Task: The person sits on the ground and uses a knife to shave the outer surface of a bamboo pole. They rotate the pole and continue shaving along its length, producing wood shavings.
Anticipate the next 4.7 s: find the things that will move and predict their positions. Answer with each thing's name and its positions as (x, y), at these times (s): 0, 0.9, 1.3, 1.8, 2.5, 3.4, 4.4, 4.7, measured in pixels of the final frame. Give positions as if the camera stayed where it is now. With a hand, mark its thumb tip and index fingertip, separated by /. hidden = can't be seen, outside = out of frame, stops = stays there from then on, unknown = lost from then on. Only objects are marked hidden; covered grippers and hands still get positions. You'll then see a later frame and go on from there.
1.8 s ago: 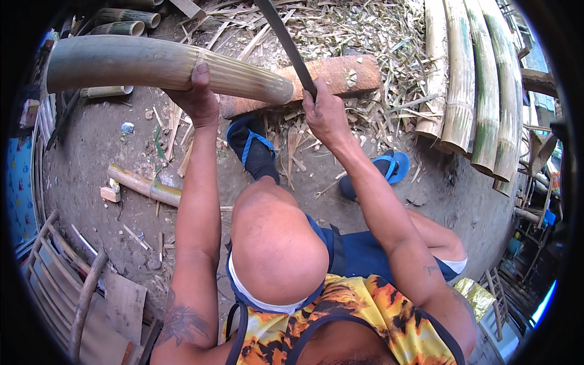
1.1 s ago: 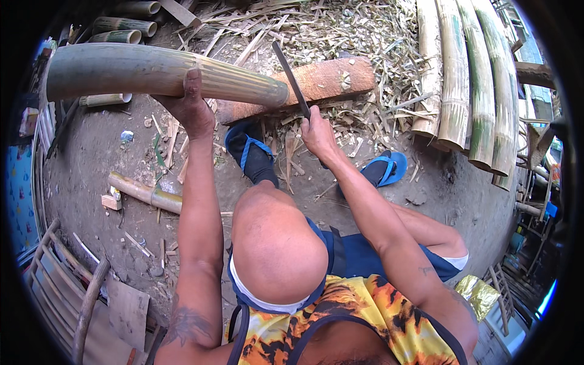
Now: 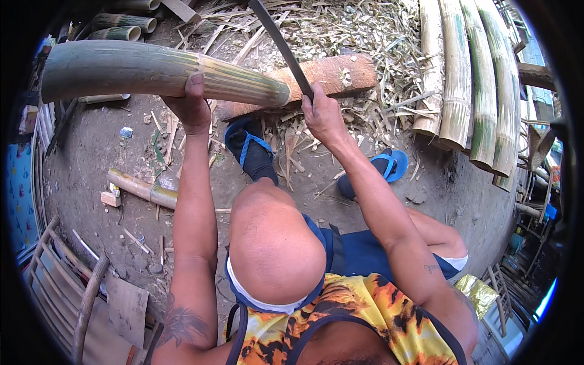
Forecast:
long knife with blue handle: (288, 57) (295, 49) (289, 52) (296, 46) (283, 63) (293, 64) (295, 95) (291, 102)
green-streaked bamboo tube: (172, 71) (169, 71) (169, 77) (168, 74) (170, 74) (178, 81) (213, 143) (208, 138)
left hand: (196, 76)/(166, 63) (202, 66)/(148, 69) (195, 68)/(149, 72) (197, 71)/(156, 66) (204, 74)/(164, 67) (231, 91)/(206, 73) (193, 148)/(208, 145) (232, 160)/(211, 144)
right hand: (305, 99)/(312, 94) (305, 98)/(311, 94) (303, 95)/(309, 91) (303, 90)/(311, 86) (302, 100)/(308, 96) (308, 101)/(314, 97) (311, 128)/(317, 122) (308, 133)/(314, 127)

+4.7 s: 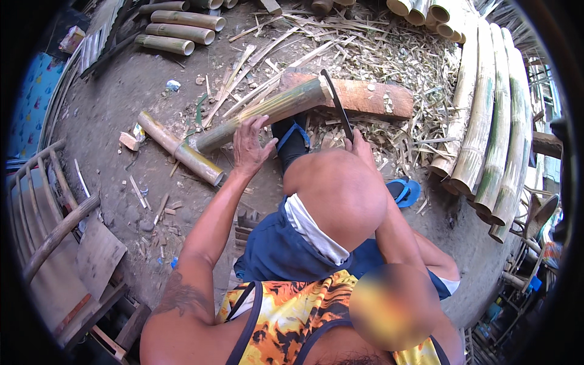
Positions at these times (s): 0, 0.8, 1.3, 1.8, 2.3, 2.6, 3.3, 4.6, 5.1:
long knife with blue handle: (339, 109) (359, 122) (377, 71) (364, 71) (359, 71) (360, 66) (370, 71) (347, 94) (352, 73)
green-streaked bamboo tube: (260, 113) (290, 16) (283, 34) (285, 30) (278, 34) (280, 35) (287, 31) (284, 35) (282, 33)
left hand: (274, 140)/(262, 119) (328, 39)/(286, 13) (306, 38)/(270, 23) (309, 35)/(275, 21) (297, 44)/(280, 28) (299, 45)/(287, 31) (311, 34)/(265, 22) (296, 38)/(266, 25) (302, 32)/(259, 19)
right hand: (346, 140)/(352, 137) (358, 152)/(363, 149) (369, 107)/(375, 104) (361, 105)/(366, 102) (361, 108)/(367, 106) (360, 102)/(366, 99) (365, 112)/(371, 109) (353, 126)/(358, 124) (356, 112)/(362, 109)

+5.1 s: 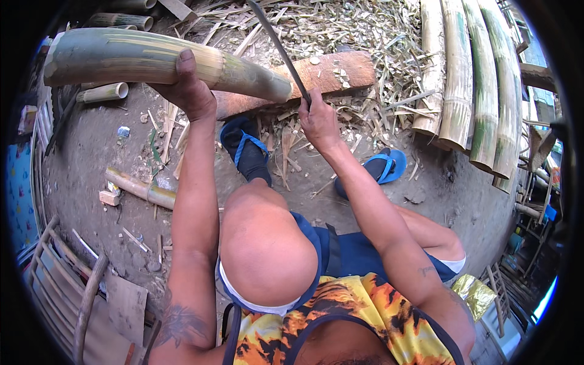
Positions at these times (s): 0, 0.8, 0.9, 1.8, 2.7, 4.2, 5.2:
long knife with blue handle: (285, 57) (294, 51) (291, 52) (295, 70) (293, 74) (295, 49) (295, 79)
left hand: (189, 52)/(147, 55) (191, 64)/(166, 52) (190, 67)/(167, 52) (199, 57)/(150, 61) (196, 65)/(157, 62) (199, 57)/(152, 57) (193, 67)/(171, 56)

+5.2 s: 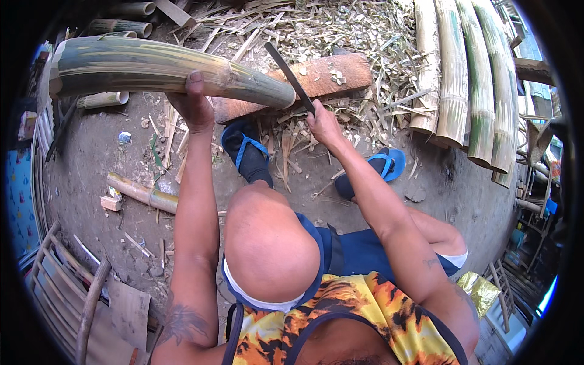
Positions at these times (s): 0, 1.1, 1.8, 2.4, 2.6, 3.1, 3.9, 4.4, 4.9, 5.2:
long knife with blue handle: (293, 82) (291, 55) (290, 64) (289, 74) (303, 53) (299, 53) (289, 79) (297, 54) (289, 58) (287, 73)
green-streaked bamboo tube: (178, 69) (175, 71) (176, 73) (181, 53) (179, 61) (178, 66) (180, 67) (173, 71) (174, 75) (181, 57)
left hand: (195, 71)/(172, 61) (199, 62)/(153, 66) (194, 71)/(167, 61) (209, 48)/(160, 53) (212, 53)/(154, 60) (207, 61)/(162, 57) (196, 66)/(169, 61) (196, 72)/(166, 62) (193, 75)/(165, 65) (212, 53)/(171, 58)
right hand: (308, 113)/(313, 108) (305, 98)/(311, 94) (306, 100)/(313, 95) (307, 110)/(312, 105) (310, 98)/(317, 93) (309, 96)/(315, 91) (308, 112)/(313, 107) (305, 100)/(312, 95) (302, 103)/(308, 99) (301, 110)/(308, 106)

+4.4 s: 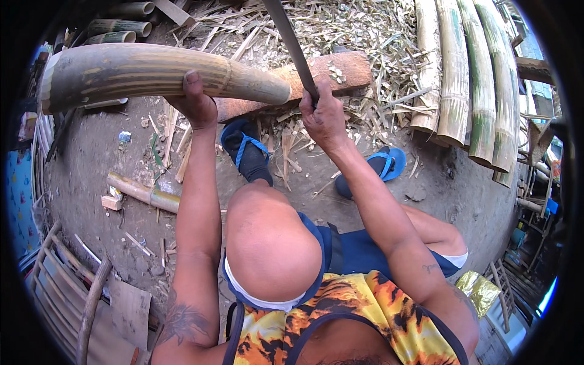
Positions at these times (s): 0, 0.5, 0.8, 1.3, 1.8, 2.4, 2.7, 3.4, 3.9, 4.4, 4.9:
long knife with blue handle: (297, 53) (288, 56) (286, 71) (295, 79) (284, 73) (287, 77) (293, 56) (289, 82) (259, 94) (232, 104) (242, 106)
green-streaked bamboo tube: (172, 71) (172, 75) (178, 57) (170, 68) (168, 77) (169, 79) (171, 87) (172, 88) (129, 104) (139, 119) (102, 136)
left hand: (194, 72)/(165, 62) (191, 75)/(164, 64) (209, 52)/(169, 58) (205, 63)/(157, 64) (202, 68)/(158, 71) (198, 77)/(170, 69) (196, 89)/(174, 74) (213, 99)/(196, 81) (184, 129)/(185, 115) (181, 121)/(177, 121) (167, 174)/(150, 174)
right hand: (305, 99)/(312, 94) (301, 102)/(308, 98) (300, 109)/(307, 104) (307, 112)/(314, 108) (300, 104)/(305, 98) (304, 108)/(308, 102) (302, 98)/(309, 93) (304, 115)/(310, 109) (277, 122)/(281, 117) (254, 128)/(259, 123) (261, 132)/(267, 129)

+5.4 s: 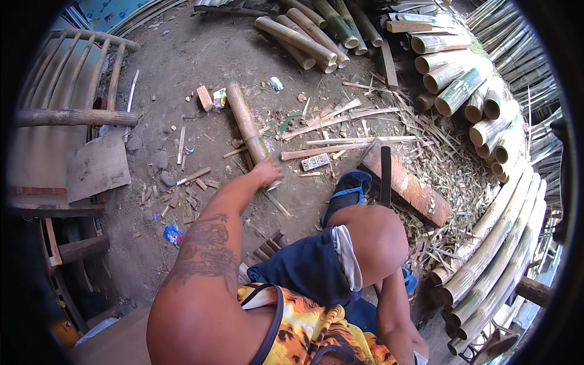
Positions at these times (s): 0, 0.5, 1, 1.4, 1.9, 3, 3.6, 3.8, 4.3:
long knife with blue handle: (386, 178) (406, 216) (415, 207) (423, 193) (428, 187) (410, 210) (422, 162) (414, 186) (419, 199)
tan bamboo tube: (251, 135) (381, 58) (436, 156) (433, 154) (430, 147) (427, 163) (427, 162) (425, 162) (421, 146)
left hand: (269, 181)/(285, 172) (398, 37)/outside (440, 144)/(449, 106) (436, 148)/(442, 108) (431, 140)/(432, 102) (418, 164)/(439, 129) (420, 173)/(436, 136) (420, 173)/(434, 134) (416, 139)/(418, 97)
right hand: (379, 212)/(381, 213) (390, 232)/(390, 234) (399, 241)/(399, 247) (402, 232)/(401, 237) (411, 231)/(403, 238) (391, 230)/(395, 236) (403, 199)/(408, 200) (401, 197)/(401, 203) (407, 211)/(407, 219)

